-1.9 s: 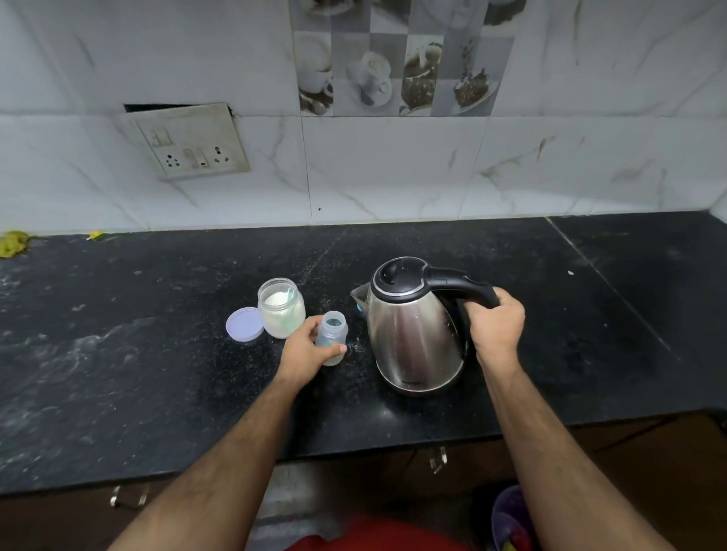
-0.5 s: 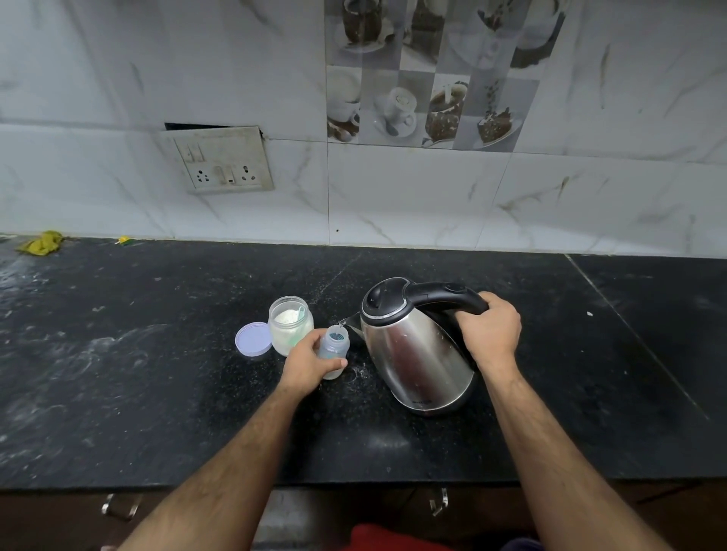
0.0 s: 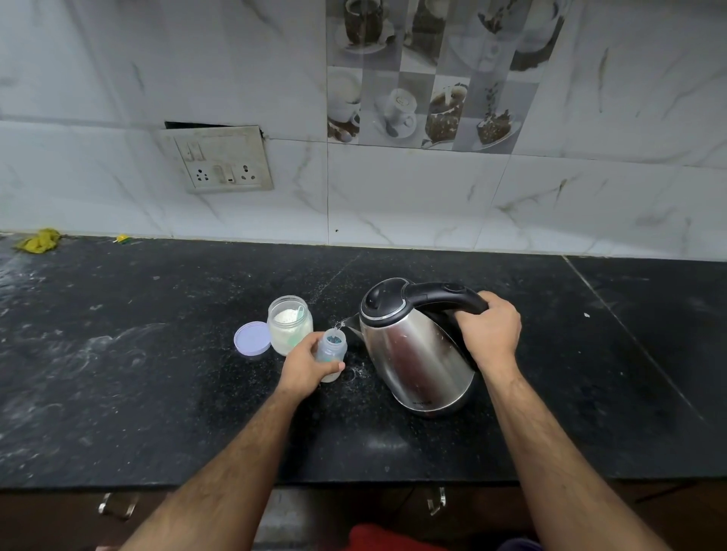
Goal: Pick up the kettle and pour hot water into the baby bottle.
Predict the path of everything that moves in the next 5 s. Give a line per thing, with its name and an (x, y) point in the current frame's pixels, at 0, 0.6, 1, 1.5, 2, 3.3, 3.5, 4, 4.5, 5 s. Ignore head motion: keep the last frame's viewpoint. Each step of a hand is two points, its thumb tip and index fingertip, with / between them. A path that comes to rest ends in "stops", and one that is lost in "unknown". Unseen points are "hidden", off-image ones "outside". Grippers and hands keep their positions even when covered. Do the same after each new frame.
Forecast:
steel electric kettle: (413, 347) (414, 346) (410, 345) (408, 347) (404, 349) (398, 352) (396, 352) (384, 357) (370, 346) (362, 350)
right hand: (460, 312)/(464, 312) (461, 307)/(465, 305) (466, 304)/(466, 301) (467, 302)/(465, 299) (463, 302)/(464, 300) (458, 304)/(462, 306) (456, 304)/(460, 306) (450, 318)/(451, 320) (456, 313)/(458, 311) (459, 326)/(464, 322)

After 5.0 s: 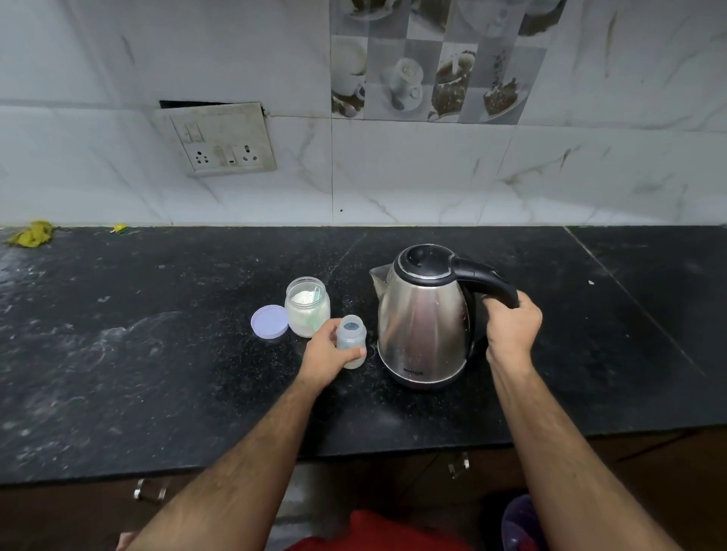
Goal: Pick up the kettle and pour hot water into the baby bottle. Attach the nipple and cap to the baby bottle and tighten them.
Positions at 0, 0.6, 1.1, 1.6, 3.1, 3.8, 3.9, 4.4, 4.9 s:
steel electric kettle: (426, 317) (429, 217) (406, 214) (395, 219) (388, 231) stops
clear patterned baby bottle: (351, 342) (370, 318) (369, 302) (365, 301) (366, 345) (375, 363) stops
bottle nipple with blue ring: hidden (390, 305) (390, 305) (390, 305) (398, 319) (417, 342) (420, 341) (395, 321) (377, 340)
left hand: (365, 355)/(351, 327) (383, 330)/(370, 306) (382, 311)/(368, 290) (377, 312)/(364, 289) (377, 358)/(367, 328) (388, 379)/(379, 350) (388, 376)/(378, 347) stops
right hand: (483, 296)/(489, 292) (472, 204)/(483, 194) (433, 207)/(443, 199) (421, 218)/(428, 209) (403, 325)/(397, 300) (410, 346)/(419, 336) (414, 347)/(422, 333) (395, 332)/(392, 309) (381, 348)/(369, 329)

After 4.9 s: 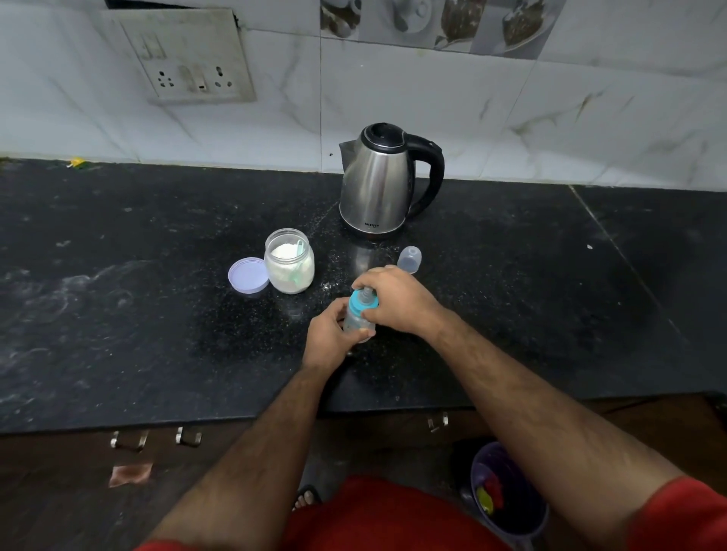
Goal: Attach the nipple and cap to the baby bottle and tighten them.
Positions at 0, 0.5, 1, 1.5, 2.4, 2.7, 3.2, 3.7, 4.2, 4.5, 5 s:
left hand: (373, 334)/(361, 303) (371, 334)/(361, 305) (372, 335)/(361, 307) (370, 335)/(361, 309) (371, 336)/(361, 310) (373, 334)/(361, 308) (364, 327)/(359, 308) (372, 336)/(361, 309) (361, 326)/(359, 309) (363, 327)/(357, 307) (373, 328)/(360, 297)
right hand: (366, 309)/(355, 289) (355, 310)/(363, 293) (352, 314)/(371, 295) (347, 315)/(376, 297) (359, 317)/(363, 298) (357, 324)/(359, 294) (349, 312)/(362, 295) (359, 321)/(353, 298) (350, 306)/(365, 291) (349, 309)/(366, 292) (409, 294)/(418, 282)

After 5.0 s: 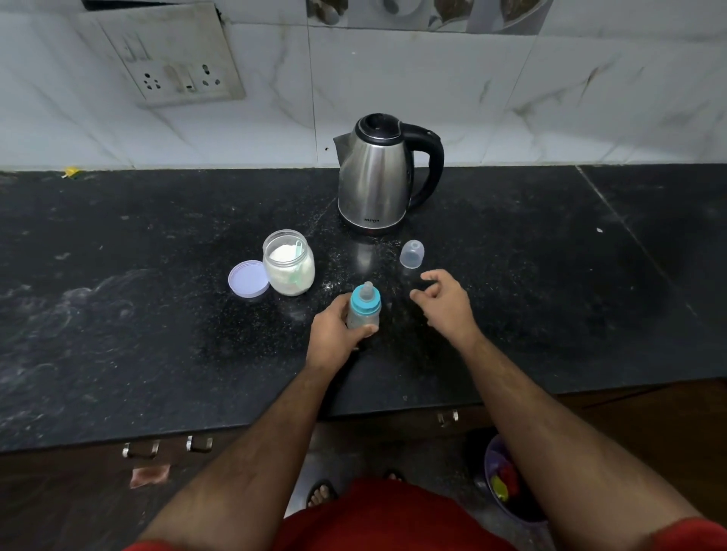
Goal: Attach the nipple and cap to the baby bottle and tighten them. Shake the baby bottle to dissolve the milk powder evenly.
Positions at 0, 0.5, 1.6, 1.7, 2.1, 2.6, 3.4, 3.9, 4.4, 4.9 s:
clear patterned baby bottle: (362, 318) (366, 305) (364, 313) (364, 317) (361, 322) (360, 321) (361, 322) (361, 321) (398, 320) (445, 292)
bottle nipple with blue ring: (366, 299) (365, 286) (364, 292) (364, 296) (364, 302) (363, 302) (365, 300) (365, 301) (408, 290) (472, 253)
clear plastic bottle cap: (411, 253) (413, 253) (401, 265) (389, 269) (368, 291) (363, 295) (366, 291) (365, 291) (414, 277) (486, 240)
left hand: (376, 330)/(361, 298) (377, 315)/(364, 285) (371, 323)/(358, 294) (370, 328)/(357, 298) (369, 330)/(358, 300) (366, 330)/(356, 300) (362, 331)/(348, 296) (338, 369)/(326, 345) (352, 367)/(332, 328) (359, 364)/(337, 325)
right hand: (411, 293)/(420, 280) (411, 263)/(428, 235) (394, 275)/(406, 249) (384, 280)/(397, 250) (367, 308)/(366, 275) (364, 311)/(362, 274) (364, 318)/(369, 266) (353, 326)/(365, 288) (391, 320)/(404, 281) (460, 268)/(499, 225)

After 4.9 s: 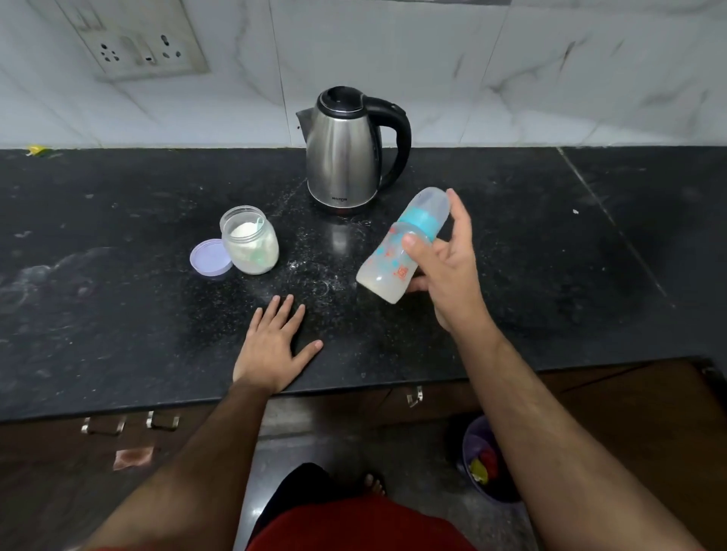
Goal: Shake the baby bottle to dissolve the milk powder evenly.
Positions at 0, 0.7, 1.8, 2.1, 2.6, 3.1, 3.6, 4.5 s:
clear patterned baby bottle: (393, 262) (375, 301) (376, 330) (378, 324) (386, 297) (375, 310) (373, 320) (372, 293)
bottle nipple with blue ring: (419, 222) (399, 245) (391, 274) (396, 266) (413, 244) (402, 257) (392, 263) (406, 244)
clear plastic bottle cap: (429, 206) (406, 229) (396, 255) (401, 250) (420, 230) (411, 241) (397, 247) (418, 230)
right hand: (404, 235)/(449, 193) (391, 266)/(410, 219) (382, 295)/(400, 244) (391, 285)/(406, 241) (405, 263)/(415, 227) (388, 274)/(408, 237) (381, 280)/(397, 241) (387, 263)/(415, 228)

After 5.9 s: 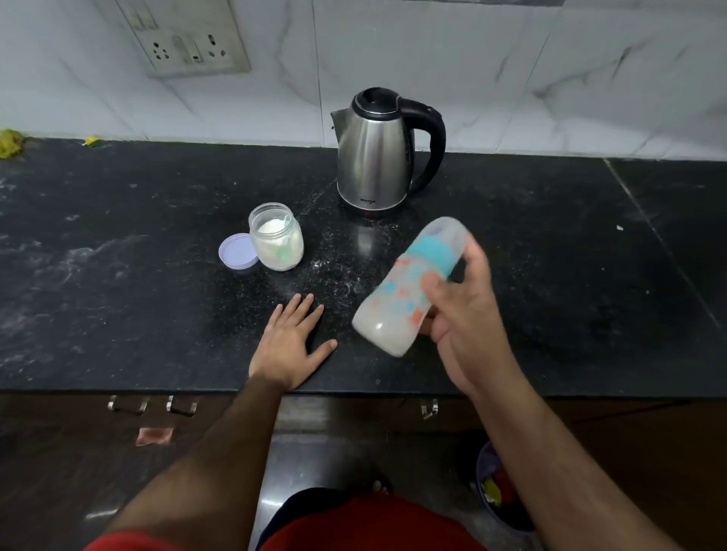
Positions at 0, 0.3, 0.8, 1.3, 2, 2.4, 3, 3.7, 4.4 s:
clear patterned baby bottle: (401, 303) (414, 287) (393, 326) (406, 307) (405, 307) (407, 299) (389, 327) (393, 316) (405, 302)
bottle nipple with blue ring: (433, 251) (455, 243) (418, 269) (438, 258) (436, 253) (438, 250) (411, 269) (418, 259) (442, 261)
clear plastic bottle cap: (444, 234) (469, 230) (426, 252) (448, 244) (445, 238) (448, 236) (417, 251) (424, 242) (453, 248)
right hand: (419, 276)/(443, 230) (441, 262)/(462, 226) (411, 287)/(428, 246) (433, 277)/(442, 239) (432, 275)/(442, 233) (434, 268)/(443, 229) (406, 289)/(420, 243) (412, 284)/(425, 237) (430, 278)/(447, 244)

